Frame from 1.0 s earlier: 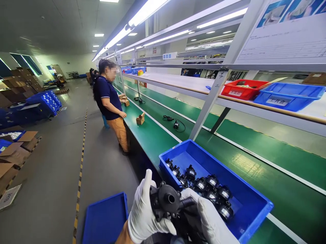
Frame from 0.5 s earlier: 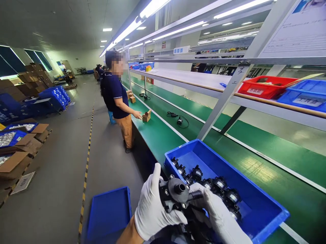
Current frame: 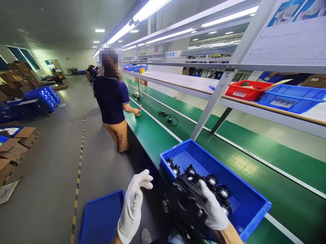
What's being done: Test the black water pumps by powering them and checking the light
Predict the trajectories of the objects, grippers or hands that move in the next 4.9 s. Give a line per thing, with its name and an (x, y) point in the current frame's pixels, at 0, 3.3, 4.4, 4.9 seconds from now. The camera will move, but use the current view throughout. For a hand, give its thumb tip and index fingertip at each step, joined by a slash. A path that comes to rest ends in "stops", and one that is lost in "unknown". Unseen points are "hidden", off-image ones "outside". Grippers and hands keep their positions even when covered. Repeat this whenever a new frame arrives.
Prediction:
black water pump with cable: (186, 200) (200, 148) stops
black water pump with cable: (190, 173) (195, 169) (148, 177) (152, 185)
left hand: (138, 189)/(146, 173) (177, 157)/(177, 161) (141, 172)/(151, 175) (139, 179)/(156, 185)
right hand: (199, 179)/(190, 195) (193, 162)/(195, 161) unknown

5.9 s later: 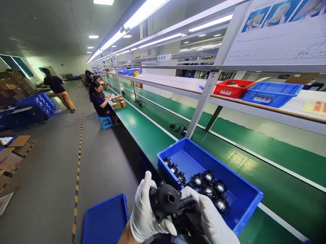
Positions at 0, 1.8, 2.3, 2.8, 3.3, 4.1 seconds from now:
black water pump with cable: (167, 201) hidden hidden outside (311, 156) (187, 141)
black water pump with cable: (208, 177) (208, 177) (208, 177) hidden hidden (221, 160)
left hand: (176, 240)/(145, 173) (183, 150)/(196, 160) (229, 174)/(227, 179) (266, 159)/(266, 156) (237, 157)/(233, 155) (184, 159)/(185, 160)

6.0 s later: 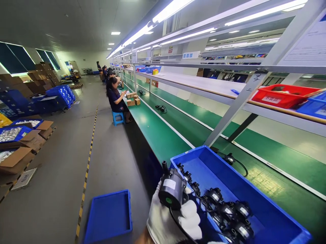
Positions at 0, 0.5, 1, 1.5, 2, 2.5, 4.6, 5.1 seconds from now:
black water pump with cable: (172, 188) (195, 206) (211, 224) (215, 218) (218, 221) (223, 226) outside outside
left hand: (170, 183)/(189, 193) (183, 212)/(181, 187) outside/(165, 178) outside/(167, 178) outside/(170, 178) (158, 194)/(169, 185) unknown

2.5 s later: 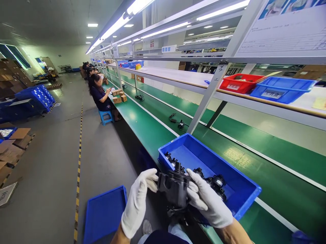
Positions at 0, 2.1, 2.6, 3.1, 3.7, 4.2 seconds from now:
black water pump with cable: (175, 187) outside outside (182, 121) stops
black water pump with cable: (218, 182) (218, 182) (218, 182) (218, 182) (217, 181) (230, 166)
right hand: (185, 168)/(193, 189) (256, 161)/(259, 168) (243, 159)/(244, 160) (195, 165)/(195, 163) (215, 173)/(217, 172) (239, 166)/(234, 166)

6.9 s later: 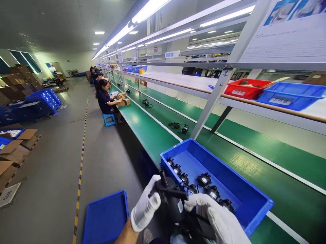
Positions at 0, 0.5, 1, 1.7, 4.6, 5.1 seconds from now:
black water pump with cable: (171, 197) (177, 206) (179, 203) (173, 188) (247, 154) (227, 149)
left hand: (163, 201)/(165, 181) outside/(160, 174) (193, 240)/(160, 172) (153, 188)/(157, 175) (227, 149)/(225, 147) (204, 163)/(203, 165)

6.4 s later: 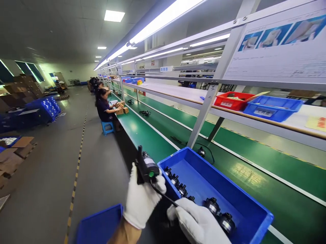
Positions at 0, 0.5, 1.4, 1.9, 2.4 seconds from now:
black water pump with cable: (147, 167) (157, 189) (167, 207) (169, 209) (170, 202)
left hand: (135, 163)/(154, 166) (145, 180)/(166, 192) (178, 240)/(150, 177) outside/(151, 178) (152, 202)/(153, 185)

